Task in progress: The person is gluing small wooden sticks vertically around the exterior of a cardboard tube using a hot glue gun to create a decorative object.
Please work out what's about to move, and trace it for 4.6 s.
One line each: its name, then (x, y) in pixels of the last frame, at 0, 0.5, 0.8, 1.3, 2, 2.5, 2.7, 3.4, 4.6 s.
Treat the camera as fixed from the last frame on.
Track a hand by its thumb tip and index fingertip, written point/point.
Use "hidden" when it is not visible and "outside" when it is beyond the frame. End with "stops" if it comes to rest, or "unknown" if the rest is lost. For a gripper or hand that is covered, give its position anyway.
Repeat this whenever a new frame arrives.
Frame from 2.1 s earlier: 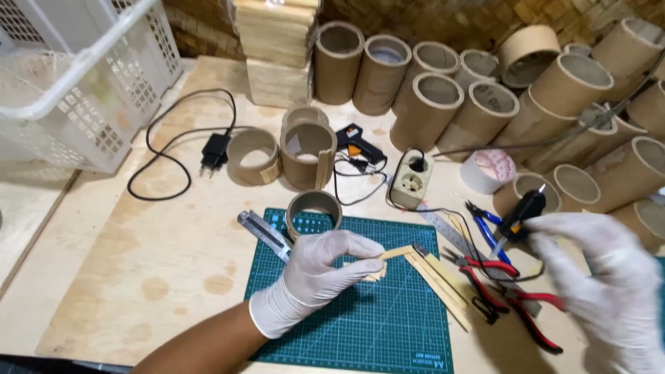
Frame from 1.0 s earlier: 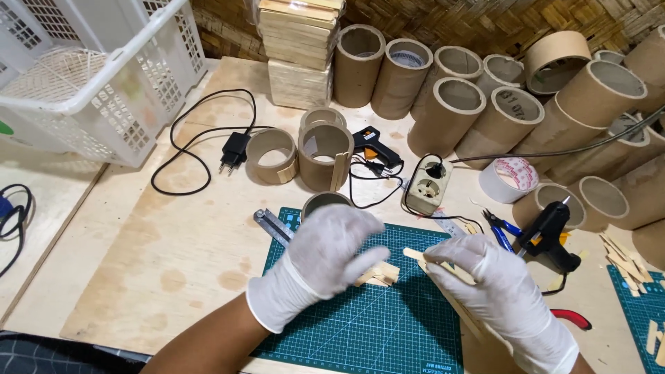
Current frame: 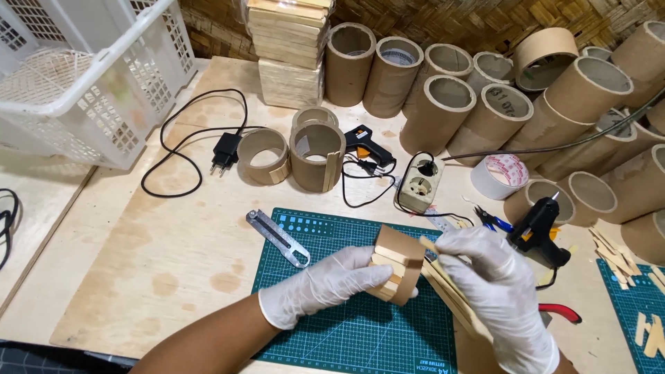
short cardboard tube clad with wooden sticks: (396, 265) (399, 272) (394, 266) (393, 257) (392, 256) (393, 257) (394, 257) (392, 255) (363, 220)
small flat wooden stick: (429, 245) (409, 251) (401, 257) (397, 258) (393, 262) (394, 263) (393, 263) (385, 261) hidden
left hand: (390, 271)/(415, 262) (391, 280)/(412, 264) (390, 278)/(413, 263) (390, 278)/(404, 251) (387, 275)/(402, 249) (386, 277)/(402, 249) (386, 276)/(397, 248) (383, 272)/(400, 249) (368, 253)/(378, 237)
right hand: (441, 263)/(441, 247) (424, 269)/(423, 253) (416, 273)/(418, 256) (414, 272)/(412, 258) (414, 279)/(408, 261) (424, 291)/(409, 261) (423, 290)/(407, 263) (421, 278)/(404, 262) (488, 242)/(496, 224)

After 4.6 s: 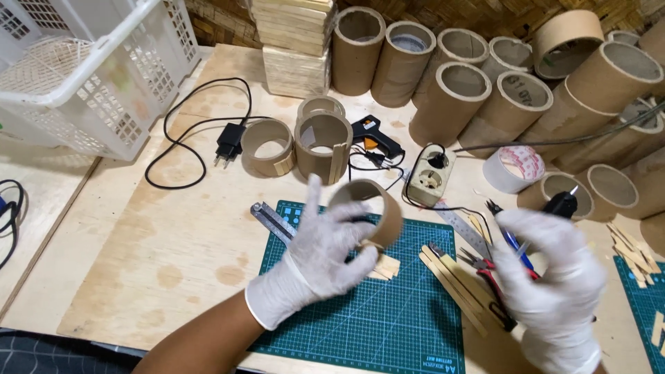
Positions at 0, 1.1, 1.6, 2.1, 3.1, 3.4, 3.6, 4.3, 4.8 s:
short cardboard tube clad with wooden sticks: (367, 214) (330, 215) stops
large black hot glue gun with glue stick: (561, 208) (559, 220) (598, 242) (470, 293) (470, 296) (470, 297) (470, 297) (471, 304) (477, 303)
left hand: (372, 248)/(383, 232) (347, 263)/(361, 258) (393, 269)/(411, 252) (398, 289)/(408, 243) (401, 297)/(409, 250) (401, 296)/(410, 249) (401, 296)/(410, 248) (402, 302)/(410, 252) (398, 301)/(411, 251)
right hand: (499, 238)/(508, 220) (547, 247)/(561, 209) (578, 269)/(557, 229) (451, 309)/(454, 293) (471, 302)/(461, 289) (489, 275)/(468, 272) (488, 274)/(466, 273) (476, 283)/(475, 285) (473, 279)/(451, 296)

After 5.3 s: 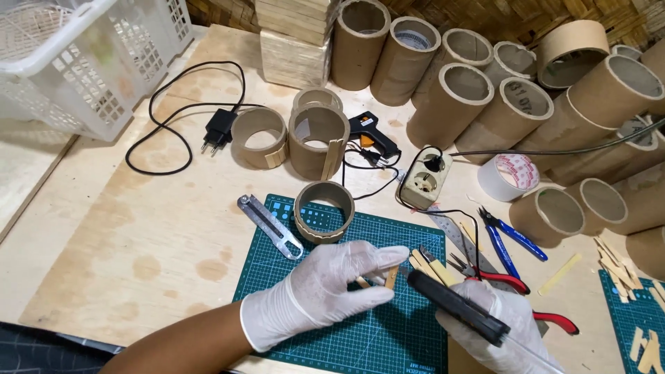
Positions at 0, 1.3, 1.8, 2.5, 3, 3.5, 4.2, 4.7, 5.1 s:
short cardboard tube clad with wooden sticks: (324, 212) (324, 212) (324, 212) (324, 212) (324, 212) (325, 210) (379, 238) (393, 261) (395, 264)
large black hot glue gun with glue stick: (457, 308) (566, 226) (575, 240) stops
small flat wooden stick: hidden hidden hidden hidden hidden hidden (373, 237) (385, 268) (390, 268)
small flat wooden stick: (392, 277) (390, 269) (390, 270) (399, 294) (408, 305) (395, 343) (407, 333) (427, 280) (425, 274)
left hand: (391, 296)/(405, 250) (388, 294)/(400, 242) (387, 295)/(403, 243) (391, 315)/(418, 271) (378, 284)/(402, 261) (339, 259)/(331, 227) (378, 260)/(378, 233) (398, 301)/(403, 249) (399, 297)/(406, 247)
right hand: (439, 316)/(444, 298) (548, 247)/(584, 233) (568, 249)/(578, 228) (411, 283)/(415, 276) (422, 286)/(422, 287) (409, 344)/(411, 345) (429, 315)/(421, 312) (443, 280)/(451, 277) (445, 270)/(451, 268)

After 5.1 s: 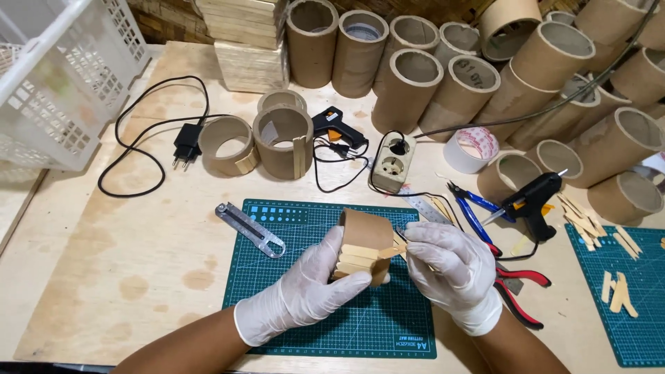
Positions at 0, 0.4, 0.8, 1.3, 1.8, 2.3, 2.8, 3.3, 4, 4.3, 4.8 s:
short cardboard tube clad with wooden sticks: (363, 246) (360, 243) (359, 243) (367, 244) (367, 243) (365, 243) (364, 239) (363, 237) (362, 234) (364, 235) (357, 222)
small flat wooden stick: (392, 251) (387, 238) (373, 243) (368, 240) (366, 241) (368, 244) (360, 241) (358, 241) (353, 240) (361, 240) (341, 220)
left hand: (369, 275)/(374, 230) (367, 272)/(365, 223) (367, 272)/(363, 223) (351, 284)/(367, 231) (355, 286)/(359, 230) (361, 287)/(355, 224) (361, 278)/(358, 221) (359, 274)/(358, 222) (352, 272)/(350, 217) (350, 268)/(352, 216) (322, 210)/(351, 195)
right hand: (410, 244)/(413, 241) (399, 240)/(398, 239) (388, 240)/(391, 247) (389, 234)/(395, 244) (390, 235)/(394, 247) (391, 237)/(396, 243) (389, 252)/(381, 230) (391, 254)/(364, 243) (384, 256)/(355, 244) (411, 242)/(421, 205) (389, 240)/(380, 220)

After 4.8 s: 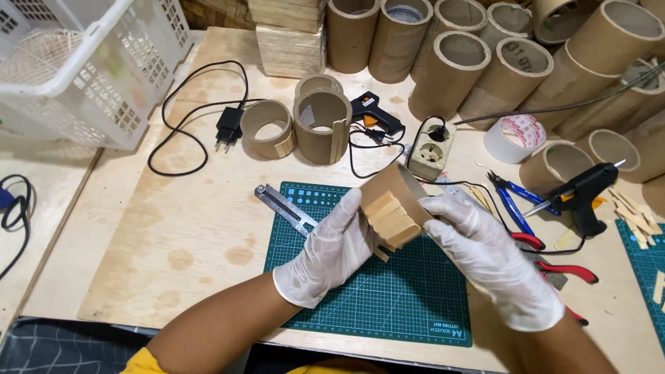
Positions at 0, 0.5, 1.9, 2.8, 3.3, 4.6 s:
short cardboard tube clad with wooden sticks: (395, 206) (394, 203) (389, 202) (398, 192) (383, 208) (360, 191)
left hand: (361, 193)/(388, 179) (372, 206)/(391, 189) (344, 188)/(382, 180) (342, 177)/(386, 177) (332, 207)/(343, 146) (327, 184)/(342, 157)
right hand: (426, 225)/(418, 205) (432, 218)/(413, 206) (428, 216)/(415, 197) (421, 218)/(417, 201) (427, 210)/(408, 204) (387, 198)/(379, 192)

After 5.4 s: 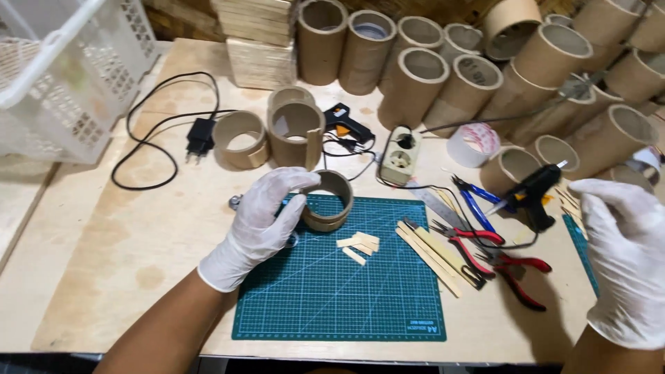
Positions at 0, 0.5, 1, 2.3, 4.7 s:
large black hot glue gun with glue stick: (533, 192) (541, 191) (512, 180) (434, 222) (440, 253)
left hand: (301, 197)/(313, 178) (313, 208)/(326, 193) (338, 260)/(361, 246) (356, 249)/(356, 227) (361, 249)/(362, 228)
right hand: (573, 200)/(568, 185) (533, 212)/(553, 182) (516, 213)/(496, 185) (439, 245)/(405, 226) (431, 277)/(419, 276)

